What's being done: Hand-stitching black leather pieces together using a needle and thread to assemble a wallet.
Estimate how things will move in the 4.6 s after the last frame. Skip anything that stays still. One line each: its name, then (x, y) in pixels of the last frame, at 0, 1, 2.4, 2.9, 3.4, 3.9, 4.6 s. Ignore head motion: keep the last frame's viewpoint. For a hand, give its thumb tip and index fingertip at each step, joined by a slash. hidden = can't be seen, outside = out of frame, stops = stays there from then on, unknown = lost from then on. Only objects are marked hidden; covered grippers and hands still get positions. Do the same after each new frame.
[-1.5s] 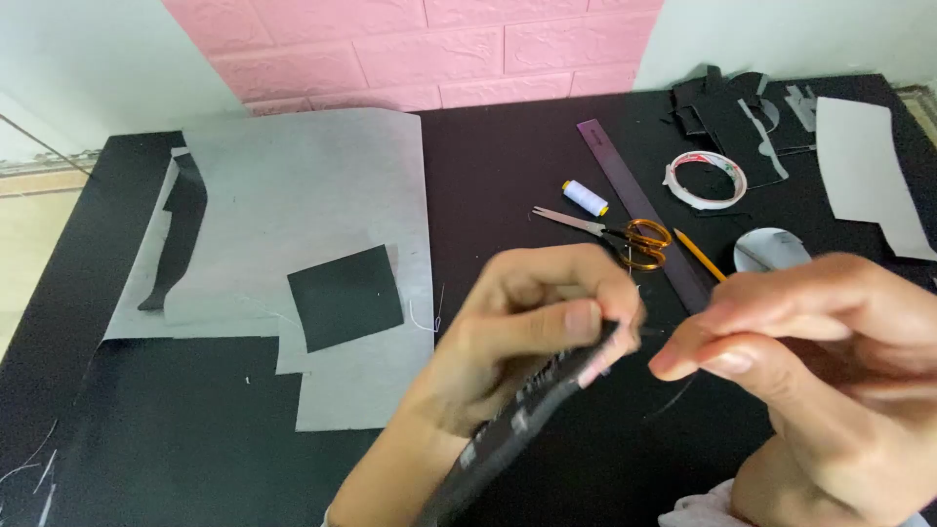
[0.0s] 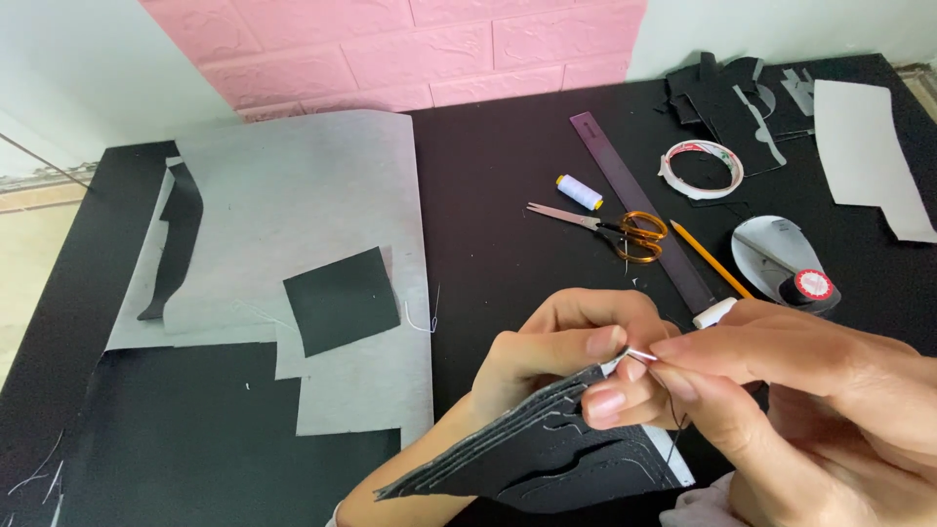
black leather wallet with stitched white stars: (542, 451) (575, 442) (590, 448) (597, 434) (560, 348) (559, 339) (552, 325)
sewing needle with black thread: (641, 354) (663, 354) hidden (647, 325) hidden hidden hidden
left hand: (624, 340)/(636, 373) (634, 341)/(642, 353) (614, 374)/(626, 355) (605, 345)/(607, 338) (568, 259)/(572, 272) (567, 251)/(577, 262) (551, 240)/(564, 250)
right hand: (677, 375)/(652, 365) (696, 347)/(684, 349) (688, 340)/(673, 333) (657, 297)/(655, 306) (658, 281)/(653, 226) (592, 234)/(585, 242) (731, 202)/(724, 220)

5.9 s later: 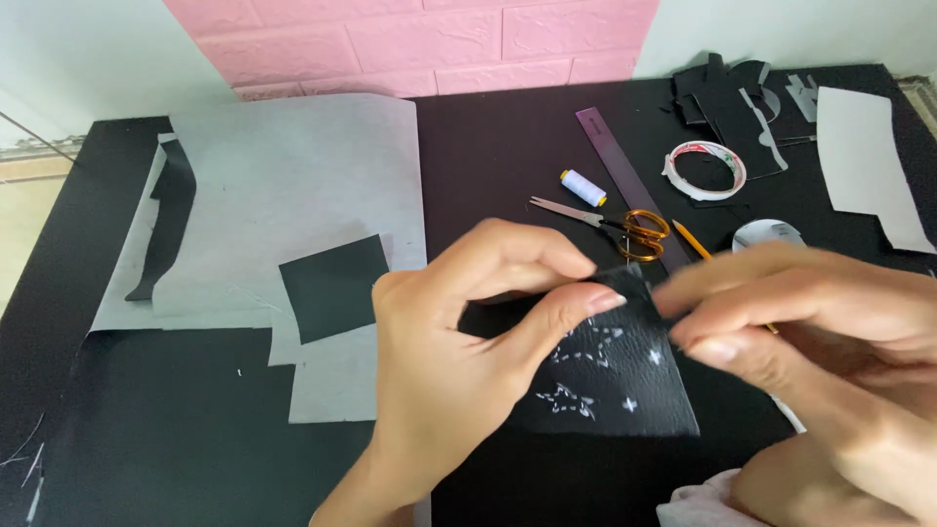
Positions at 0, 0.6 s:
black leather wallet with stitched white stars: (578, 363) (578, 389)
left hand: (613, 291)/(578, 274) (623, 318)/(606, 283)
right hand: (706, 347)/(680, 347) (691, 292)/(670, 271)

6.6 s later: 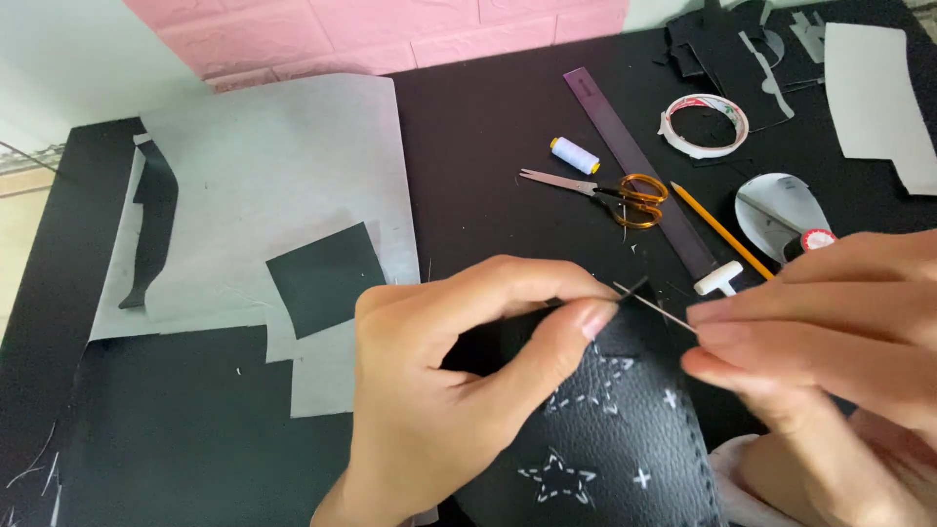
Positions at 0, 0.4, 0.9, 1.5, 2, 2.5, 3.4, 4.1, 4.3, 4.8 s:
black leather wallet with stitched white stars: (583, 417) (583, 420) (584, 425) (586, 459) (591, 451) (614, 399) (605, 412) (572, 395) (568, 408) (565, 375)
sewing needle with black thread: (654, 307) (626, 284) (628, 265) (672, 228) (715, 191) (804, 169) outside (776, 133) (751, 154) (844, 108)
left hand: (598, 302)/(602, 309) (599, 305)/(612, 300) (610, 303)/(614, 296) (609, 332)/(602, 323) (602, 325)/(596, 322) (598, 276)/(599, 260) (588, 283)/(589, 275) (611, 288)/(597, 244) (650, 316)/(602, 221) (546, 252)/(547, 285)
right hand: (706, 409)/(691, 347) (787, 399)/(731, 251) (666, 285)/(638, 280) (730, 292)/(667, 246) (661, 271)/(691, 259) (654, 217)/(664, 190) (885, 116)/outside (737, 180)/(720, 165) (715, 189)/(700, 178) (831, 164)/(830, 146)

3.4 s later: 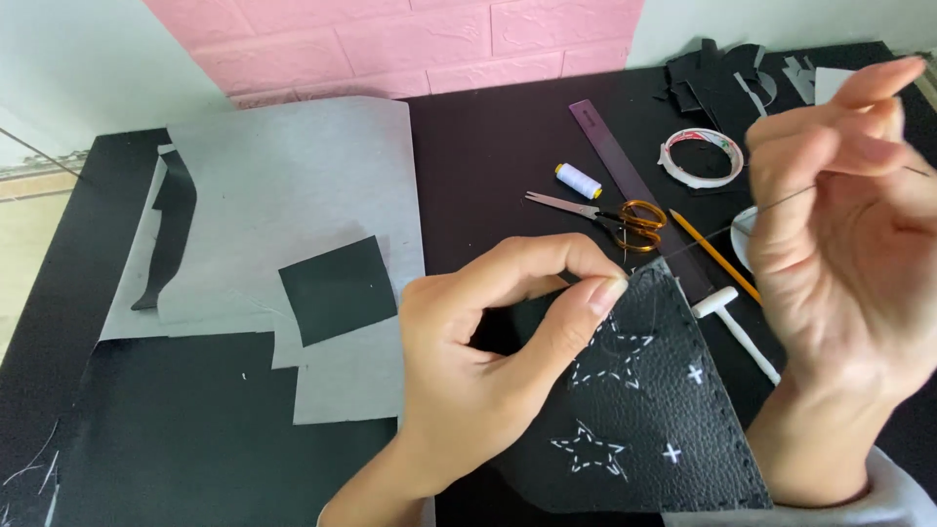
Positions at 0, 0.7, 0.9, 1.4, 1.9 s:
black leather wallet with stitched white stars: (618, 395) (588, 382) (585, 394) (582, 364) (575, 422)
sewing needle with black thread: (911, 170) (764, 163) (744, 180) (821, 145) (914, 101)
left hand: (605, 283)/(605, 277) (623, 290)/(613, 251) (657, 315)/(617, 231) (569, 256)/(567, 286) (625, 340)/(636, 296)
right hand: (859, 153)/(904, 66) (732, 202)/(717, 188) (713, 209)/(700, 199) (811, 191)/(808, 175) (846, 170)/(868, 130)

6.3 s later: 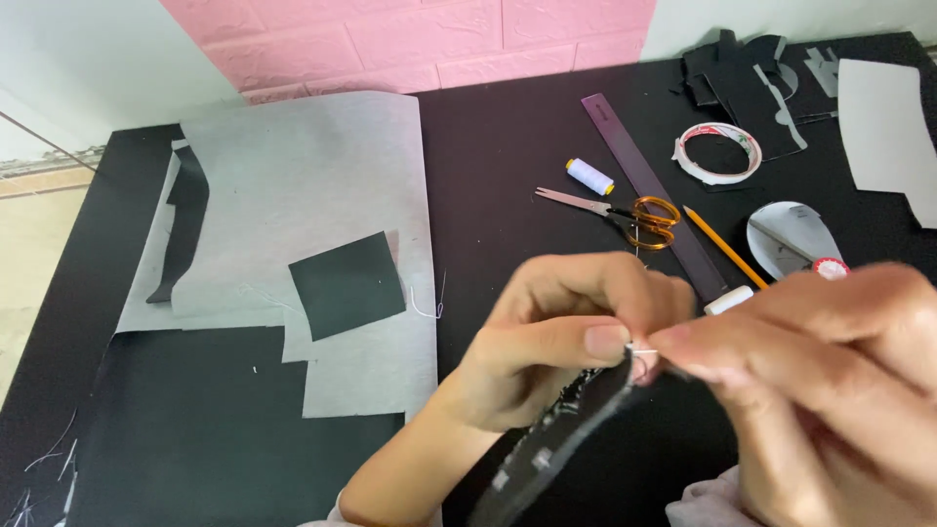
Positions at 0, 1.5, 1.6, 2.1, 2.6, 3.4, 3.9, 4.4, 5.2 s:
black leather wallet with stitched white stars: (556, 439) (592, 460) (588, 458) (583, 456) (579, 465) (584, 479) (609, 468) (580, 462) (590, 483)
sewing needle with black thread: (644, 351) (688, 356) (685, 355) (679, 359) (679, 374) (684, 386) hidden hidden (666, 364)
left hand: (626, 339)/(630, 363) (637, 374)/(637, 376) (629, 369)/(629, 377) (626, 365)/(618, 387) (614, 375)/(612, 397) (613, 390)/(616, 404) (630, 399)/(642, 392) (620, 373)/(615, 380) (640, 399)/(628, 406)
right hand: (681, 478)/(656, 310) (701, 313)/(677, 314) (699, 314)/(676, 310) (688, 316)/(673, 322) (710, 336)/(680, 335) (694, 343)/(682, 351) (692, 335)/(693, 347) (650, 342)/(652, 344) (703, 375)/(689, 376)

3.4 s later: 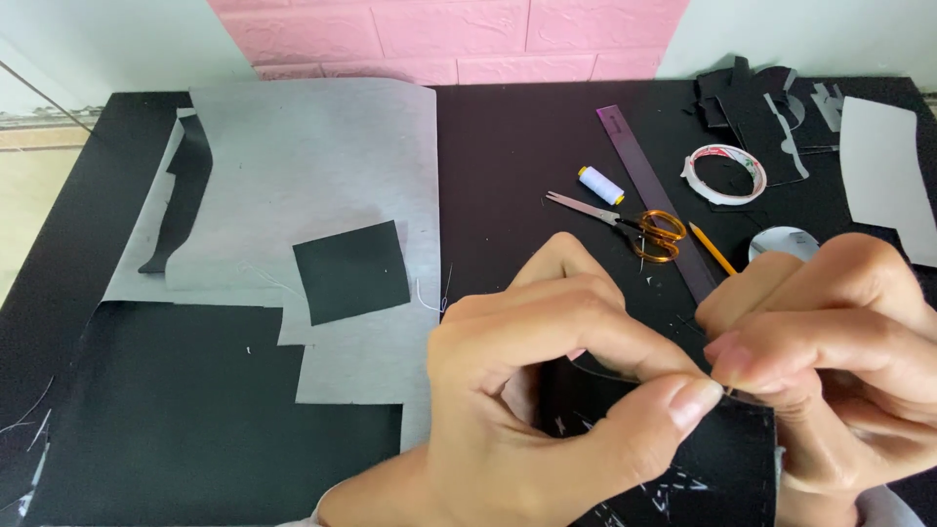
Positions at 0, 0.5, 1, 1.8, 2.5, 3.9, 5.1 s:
black leather wallet with stitched white stars: (656, 468) (680, 459) (651, 452) (660, 473) (661, 474) (649, 468) (654, 469)
sewing needle with black thread: (728, 389) hidden hidden (711, 366) (716, 379) hidden (702, 389)
left hand: (691, 382)/(687, 397) (707, 393)/(713, 387) (695, 366)/(690, 373) (712, 394)/(705, 399) (724, 413)/(712, 413) (697, 405)/(682, 417) (710, 404)/(695, 417)
right hand: (741, 347)/(727, 355) (744, 339)/(743, 351) (718, 340)/(707, 345) (750, 379)/(734, 380) (775, 471)/(739, 401) (761, 406)/(750, 397) (765, 381)/(730, 396)

